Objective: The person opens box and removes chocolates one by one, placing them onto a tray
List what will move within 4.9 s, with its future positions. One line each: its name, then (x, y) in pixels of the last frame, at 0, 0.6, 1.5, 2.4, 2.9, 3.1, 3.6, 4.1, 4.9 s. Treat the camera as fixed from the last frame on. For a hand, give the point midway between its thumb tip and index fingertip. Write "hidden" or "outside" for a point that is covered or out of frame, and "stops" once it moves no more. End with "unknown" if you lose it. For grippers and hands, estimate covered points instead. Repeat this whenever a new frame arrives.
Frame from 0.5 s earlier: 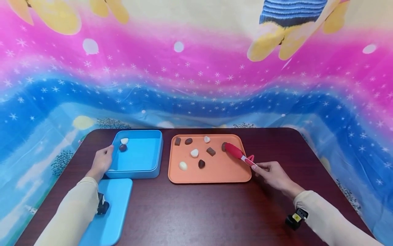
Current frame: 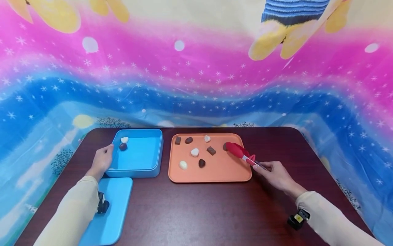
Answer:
red-tipped metal tongs: (248, 159) (247, 154) (220, 153) (183, 155) (170, 154) (163, 154) (150, 154) (144, 154) (141, 154)
right hand: (256, 166) (255, 160) (228, 160) (189, 161) (176, 158) (169, 157) (153, 154) (148, 156) (147, 158)

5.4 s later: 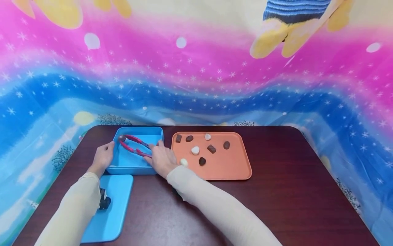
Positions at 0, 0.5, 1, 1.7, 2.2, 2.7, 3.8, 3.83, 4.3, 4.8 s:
red-tipped metal tongs: (143, 149) (148, 148) (153, 151) (166, 154) (183, 156) (199, 159) (240, 173) (241, 173) (244, 176) (247, 174)
round dark chocolate: (122, 138) (126, 133) (129, 138) (140, 140) (157, 143) (174, 144) (215, 156) (216, 156) (220, 159) (221, 160)
right hand: (147, 152) (154, 151) (161, 156) (176, 161) (193, 163) (210, 167) (251, 180) (252, 181) (256, 182) (258, 180)

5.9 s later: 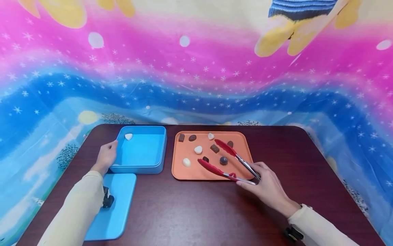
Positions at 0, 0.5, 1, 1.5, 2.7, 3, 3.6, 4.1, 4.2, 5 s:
red-tipped metal tongs: (232, 167) (214, 166) (200, 164) (188, 163) (162, 154) (157, 153) (150, 150) (146, 147) stops
right hand: (243, 173) (223, 171) (211, 169) (197, 168) (169, 157) (163, 154) (154, 157) (150, 154) stops

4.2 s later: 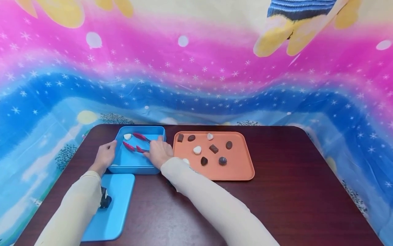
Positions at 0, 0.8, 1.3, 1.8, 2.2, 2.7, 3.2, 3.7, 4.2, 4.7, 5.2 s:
red-tipped metal tongs: (146, 147) (144, 145) (145, 144) (148, 146) (150, 148) (154, 150) (158, 152) (163, 154) (172, 156) (181, 157) (196, 158)
white triangular chocolate: (128, 137) (127, 136) (127, 136) (128, 137) (127, 139) (131, 139) (133, 142) (138, 142) (145, 143) (155, 143) (169, 142)
right hand: (149, 154) (149, 153) (150, 152) (155, 152) (157, 153) (163, 156) (167, 159) (172, 160) (181, 162) (192, 163) (207, 166)

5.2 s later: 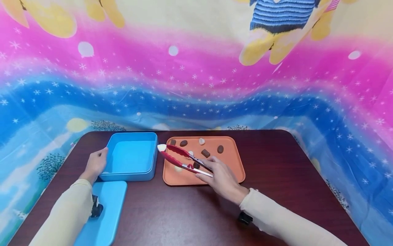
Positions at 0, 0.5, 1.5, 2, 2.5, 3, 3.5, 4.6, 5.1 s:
red-tipped metal tongs: (187, 161) (202, 163) (237, 166) (245, 170) (248, 176) (248, 177) (251, 178) (252, 168) (255, 166)
white triangular chocolate: (161, 147) (177, 147) (214, 147) (221, 151) (224, 158) (224, 161) stops
right hand: (199, 169) (214, 171) (251, 173) (258, 178) (260, 185) (260, 186) (263, 186) (264, 175) (266, 173)

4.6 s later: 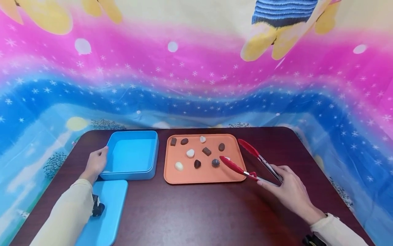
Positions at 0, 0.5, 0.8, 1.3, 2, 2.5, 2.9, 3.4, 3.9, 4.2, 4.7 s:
red-tipped metal tongs: (254, 166) (257, 165) (257, 163) (262, 160) (268, 157) (270, 156) (268, 157) (268, 156) (268, 156) (268, 156) hidden
right hand: (266, 174) (268, 172) (269, 170) (272, 167) (276, 164) (276, 162) (276, 161) (275, 165) stops

